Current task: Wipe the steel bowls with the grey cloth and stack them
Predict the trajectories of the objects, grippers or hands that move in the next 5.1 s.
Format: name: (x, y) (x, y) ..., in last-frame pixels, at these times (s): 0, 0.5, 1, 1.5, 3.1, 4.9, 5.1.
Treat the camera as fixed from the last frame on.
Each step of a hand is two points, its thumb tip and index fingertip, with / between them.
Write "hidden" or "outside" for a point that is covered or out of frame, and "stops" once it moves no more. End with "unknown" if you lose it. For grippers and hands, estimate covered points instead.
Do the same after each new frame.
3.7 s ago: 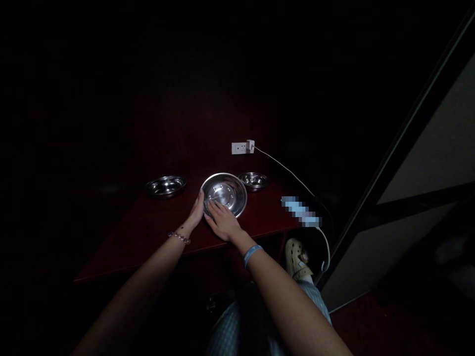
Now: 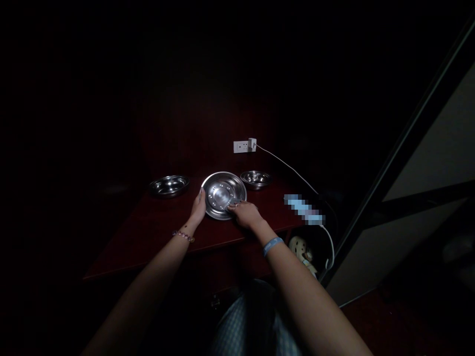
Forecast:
steel bowl: (223, 195) (220, 193) (217, 187) (234, 182) (225, 203) (220, 202) (217, 203)
grey cloth: (232, 206) (242, 185) (237, 209) hidden (207, 190) (205, 193) (224, 186)
left hand: (202, 185)/(208, 188) (197, 186)/(205, 187) (199, 187)/(205, 185) (202, 186)/(201, 182) (206, 192)/(209, 189) (200, 192)/(202, 193) (199, 191)/(203, 192)
right hand: (237, 213)/(225, 210) (248, 196)/(243, 181) (234, 188)/(230, 192) (241, 198)/(240, 186) (204, 209)/(197, 197) (202, 205)/(198, 193) (219, 194)/(218, 184)

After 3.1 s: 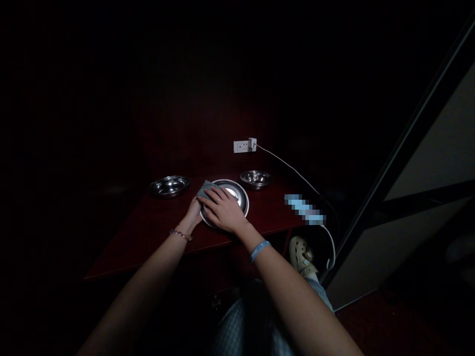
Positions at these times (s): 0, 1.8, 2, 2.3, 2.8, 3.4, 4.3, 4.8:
grey cloth: (207, 190) (205, 193) (225, 186) (236, 191) (207, 195) (229, 209) (224, 194) (222, 194)
right hand: (204, 209)/(197, 197) (202, 205)/(198, 193) (219, 195)/(218, 184) (231, 194)/(236, 184) (198, 211)/(198, 195) (227, 198)/(223, 185) (226, 201)/(222, 192) (220, 204)/(219, 189)

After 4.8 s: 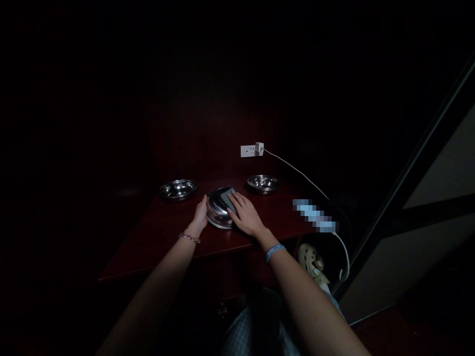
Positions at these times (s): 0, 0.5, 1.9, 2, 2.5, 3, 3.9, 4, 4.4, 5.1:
steel bowl: (224, 208) (227, 207) (222, 205) (222, 204) (221, 201) (220, 197) (228, 203) stops
grey cloth: (229, 199) (217, 203) (241, 196) (239, 195) (211, 203) (210, 204) (248, 189) (247, 187) (232, 185) (227, 195)
right hand: (227, 209)/(226, 194) (217, 219)/(211, 202) (238, 199)/(241, 188) (237, 199)/(239, 186) (211, 222)/(205, 204) (212, 221)/(203, 206) (254, 189)/(247, 181) (253, 187)/(245, 179) (230, 192)/(228, 178) (229, 208)/(220, 194)

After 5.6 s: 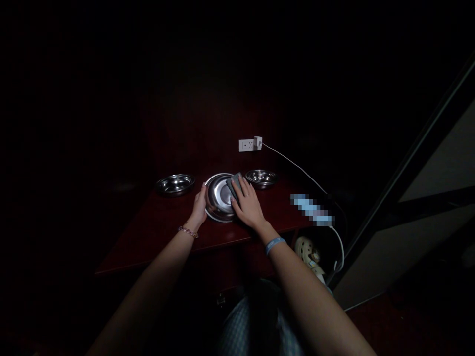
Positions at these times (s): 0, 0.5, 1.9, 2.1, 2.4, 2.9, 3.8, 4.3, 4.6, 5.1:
steel bowl: (224, 197) (227, 196) (215, 189) (218, 190) (224, 195) stops
grey cloth: (235, 185) (209, 194) (206, 199) (203, 198) (209, 192) (248, 185) (253, 196) (256, 203) (256, 200) (257, 196)
left hand: (206, 182)/(212, 184) (207, 186)/(209, 189) (193, 191)/(199, 190) (198, 185)/(204, 195) (201, 185)/(208, 187) (202, 183)/(209, 184) (200, 186)/(207, 182) (204, 187)/(209, 185) stops
right hand: (231, 198)/(230, 180) (211, 209)/(201, 196) (203, 220)/(198, 203) (203, 218)/(194, 203) (209, 207)/(202, 191) (248, 187)/(243, 179) unknown

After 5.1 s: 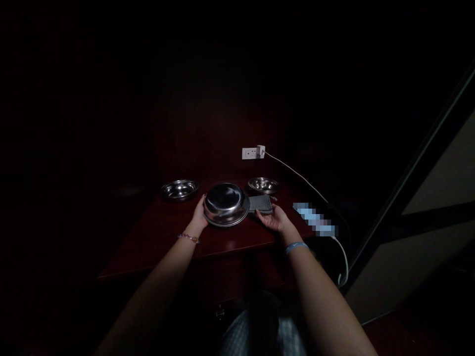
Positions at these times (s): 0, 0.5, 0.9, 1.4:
grey cloth: (260, 204) (259, 204) (260, 199) (250, 197)
right hand: (264, 204)/(257, 198) (261, 202)/(258, 199) (263, 203)/(258, 194) (248, 200)/(246, 198)

